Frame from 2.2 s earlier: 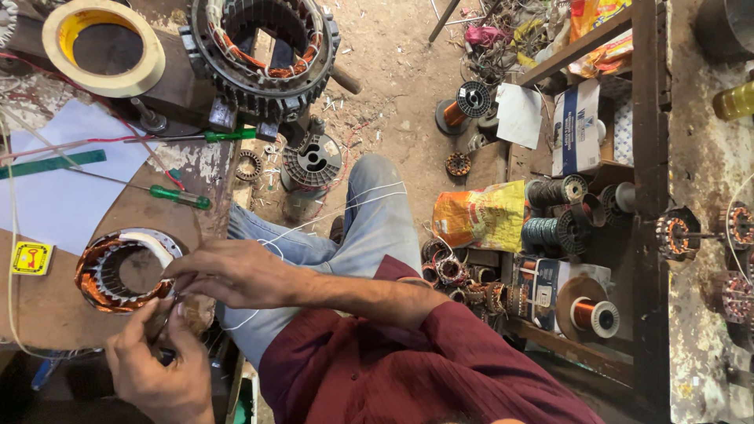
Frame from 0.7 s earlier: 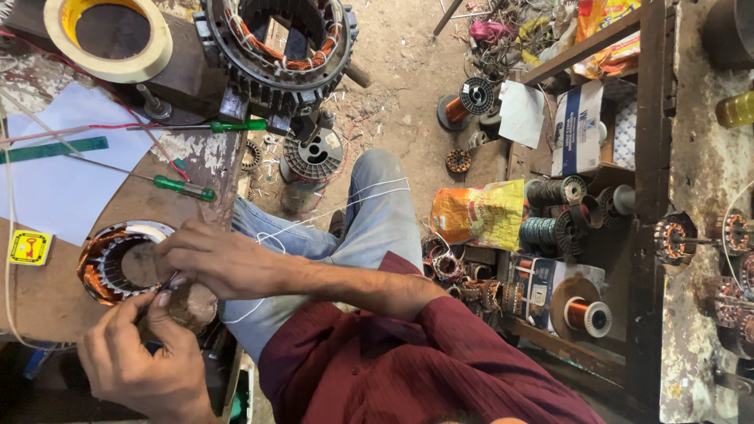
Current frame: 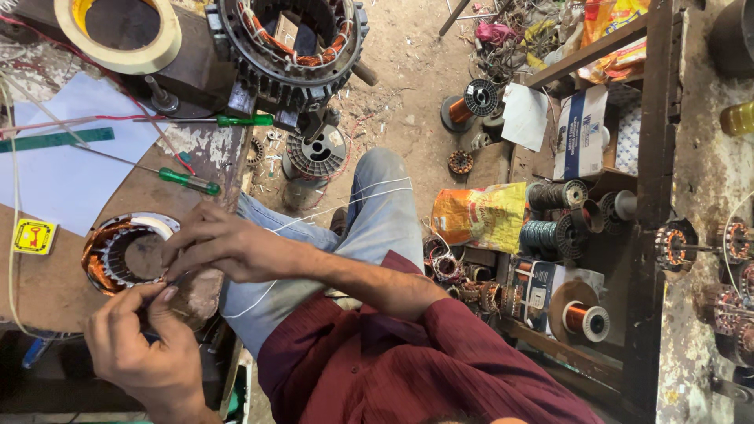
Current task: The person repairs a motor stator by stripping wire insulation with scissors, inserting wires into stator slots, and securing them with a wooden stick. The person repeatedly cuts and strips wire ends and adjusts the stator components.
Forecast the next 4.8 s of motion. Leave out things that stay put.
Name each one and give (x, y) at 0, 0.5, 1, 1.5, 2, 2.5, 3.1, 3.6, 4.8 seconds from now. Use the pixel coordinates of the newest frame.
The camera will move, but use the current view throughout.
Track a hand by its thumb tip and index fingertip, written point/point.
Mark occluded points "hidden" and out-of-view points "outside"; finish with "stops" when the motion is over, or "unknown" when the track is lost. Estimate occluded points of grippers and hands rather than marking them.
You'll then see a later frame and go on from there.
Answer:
small copper-wound stator: (133, 254) (133, 254) (133, 254) (133, 254) (133, 254) (133, 254) (122, 257) (133, 258) (156, 276)
orange-handled scissors: hidden hidden hidden (280, 319) (280, 319) (280, 319) (280, 319) (280, 319) (397, 275)
red lead wire: (88, 119) (88, 119) hidden hidden hidden hidden hidden hidden (338, 243)
black lead wire: (159, 289) (164, 298) (107, 358) (123, 351) (137, 344) (151, 338) (227, 208) (95, 237) hidden
cream insulating sleeve: hidden hidden (149, 308) (164, 288) (166, 279) (170, 265) (194, 239) (144, 248) (155, 228)
left hand: (162, 298)/(156, 303) (154, 308)/(155, 301) (132, 343)/(121, 342) (141, 310)/(134, 305) (146, 302)/(138, 297) (142, 303)/(133, 290) (182, 271)/(156, 265) (179, 268)/(157, 273) (342, 249)/(338, 239)
right hand: (195, 275)/(172, 276) (189, 286)/(173, 279) (188, 270)/(176, 262) (179, 280)/(167, 274) (177, 270)/(156, 268) (200, 249)/(183, 239) (226, 218)/(212, 200) (160, 192)/(151, 185) (426, 268)/(409, 254)

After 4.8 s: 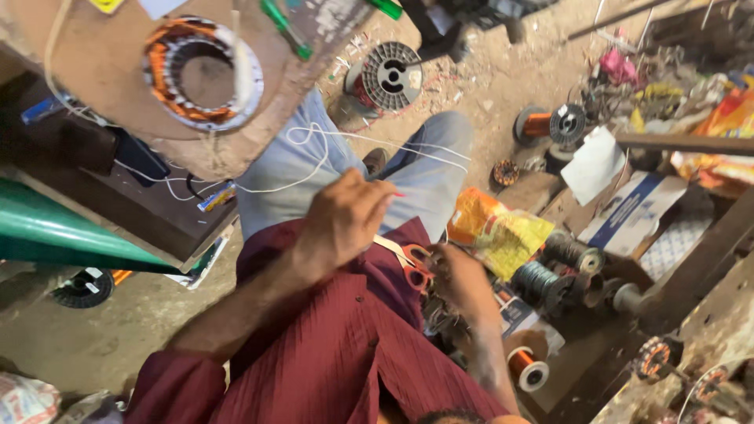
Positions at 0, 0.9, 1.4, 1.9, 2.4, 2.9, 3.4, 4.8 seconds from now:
orange-handled scissors: (404, 258) (401, 242) (402, 202) (402, 205) (380, 258) stops
red lead wire: (389, 193) (400, 195) (381, 192) (383, 194) (392, 197) (393, 224) (368, 187) (121, 155)
left hand: (390, 202)/(395, 190) (410, 199)/(405, 192) (405, 200)/(400, 193) (416, 200)/(414, 194) (408, 200)/(412, 194) (411, 236)/(430, 228) (421, 239)/(414, 234) (167, 127)/(172, 124)
right hand: (432, 271)/(426, 248) (384, 260)/(404, 232) (397, 228)/(415, 226) (396, 217)/(409, 216) (401, 281)/(397, 250) (437, 258)/(448, 232) (439, 245)/(440, 232) (233, 183)/(226, 173)

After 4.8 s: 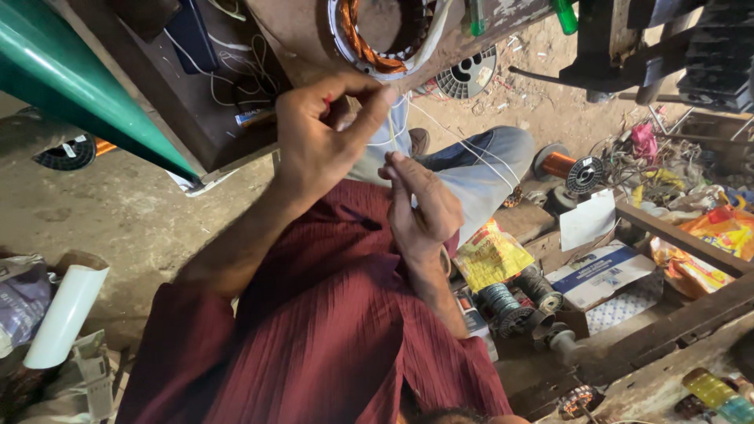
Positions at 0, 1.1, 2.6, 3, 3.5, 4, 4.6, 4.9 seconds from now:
red lead wire: (328, 101) (335, 120) (296, 67) hidden hidden hidden hidden hidden
left hand: (389, 95)/(385, 90) (402, 116)/(401, 115) (395, 128)/(417, 109) (386, 120)/(423, 101) (407, 140)/(435, 126) (406, 144)/(423, 136) (411, 148)/(431, 137) (412, 144)/(432, 132)
right hand: (397, 163)/(403, 153) (414, 187)/(416, 188) (422, 132)/(430, 127) (411, 146)/(421, 127) (423, 161)/(429, 145) (426, 168)/(432, 154) (432, 172)/(439, 157) (436, 169)/(444, 155)

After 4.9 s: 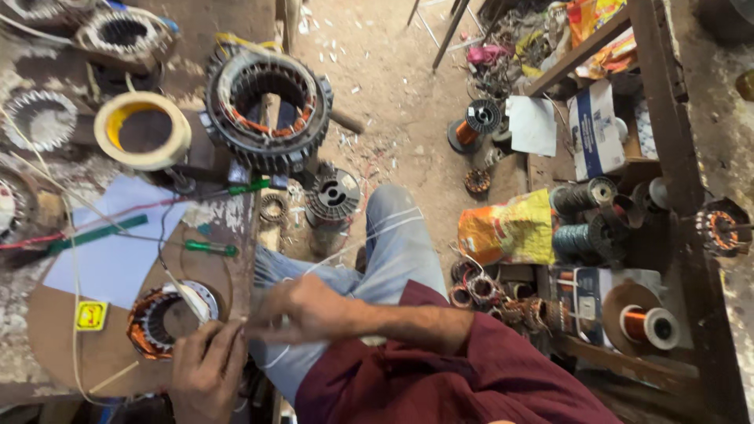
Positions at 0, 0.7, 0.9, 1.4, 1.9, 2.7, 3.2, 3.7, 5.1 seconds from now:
red lead wire: hidden hidden hidden hidden hidden hidden hidden (162, 405) outside
left hand: (245, 338)/(240, 322) (243, 334)/(239, 323) (245, 333)/(242, 322) (243, 339)/(246, 326) (241, 342)/(247, 329) (246, 330)/(243, 315) (246, 328)/(242, 311) (228, 337)/(205, 328) (223, 349)/(210, 358)
right hand: (262, 332)/(256, 322) (260, 334)/(255, 322) (266, 331)/(261, 318) (267, 336)/(262, 323) (266, 336)/(260, 324) (266, 329)/(258, 316) (266, 321)/(257, 309) (254, 302)/(243, 277) (236, 326)/(242, 305)

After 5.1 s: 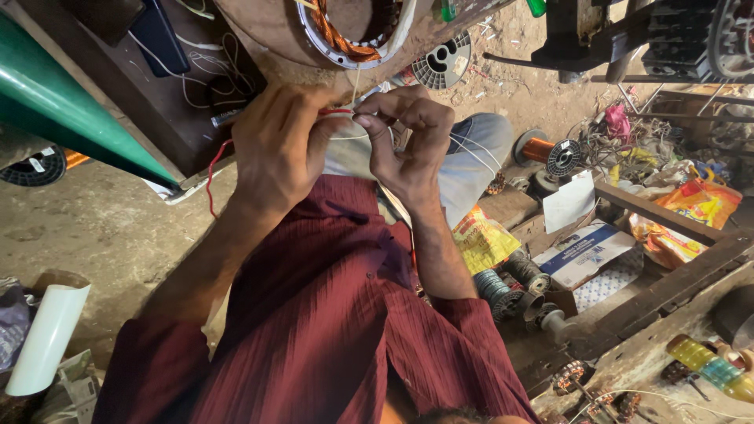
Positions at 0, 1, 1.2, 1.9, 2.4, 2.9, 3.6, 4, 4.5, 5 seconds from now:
red lead wire: (233, 141) (320, 103) (322, 104) (225, 88) (212, 90) (242, 102) (249, 90) (263, 90) (440, 62) hidden
cream insulating sleeve: (306, 5) (306, 5) (306, 5) (252, 88) (289, 92) (298, 89) (311, 77) (346, 100) (411, 60) (395, 67)
left hand: (342, 117)/(327, 107) (314, 100)/(316, 100) (318, 92)/(312, 95) (237, 94)/(223, 85) (275, 88)/(275, 85) (291, 89)/(271, 93) (286, 88)/(283, 76) (349, 152)/(337, 127) (372, 61)/(383, 26) (341, 70)/(358, 41)
right hand: (364, 111)/(407, 114) (346, 100)/(343, 88) (346, 101)/(340, 87) (341, 91)/(333, 75) (343, 92)/(331, 81) (343, 86)/(332, 66) (355, 59)/outside (356, 131)/(380, 69) (435, 66)/(447, 37) (416, 67)/(420, 50)

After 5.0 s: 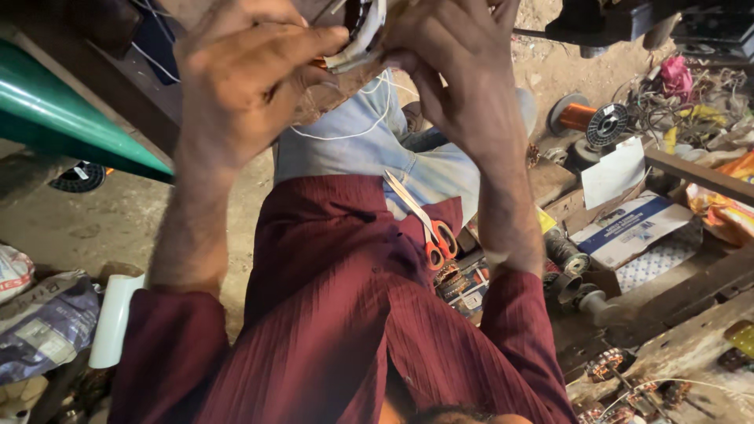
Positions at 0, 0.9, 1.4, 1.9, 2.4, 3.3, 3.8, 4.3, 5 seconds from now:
small copper-wound stator: (324, 24) (323, 23) (325, 24) (329, 23) (331, 17) outside (339, 62) stops
orange-handled scissors: (425, 221) (425, 221) (425, 221) (425, 221) (425, 221) (425, 221) (423, 236) (467, 277) (478, 260)
red lead wire: hidden hidden hidden hidden hidden hidden hidden (601, 31) (464, 276)
cream insulating sleeve: (371, 64) (350, 65) (342, 76) (337, 59) (339, 53) (368, 75) stops
left hand: (317, 73)/(326, 41) (325, 81)/(327, 65) (325, 73)/(317, 67) (319, 64)/(325, 55) (315, 68)/(317, 62) (336, 67)/(337, 69) unknown
right hand: (396, 60)/(397, 43) (375, 70)/(380, 55) (371, 92)/(368, 68) (381, 74)/(355, 53) (378, 70)/(355, 46) (488, 188)/(490, 176) (430, 268)/(438, 245) (463, 301)/(472, 276) (441, 269)/(480, 245)

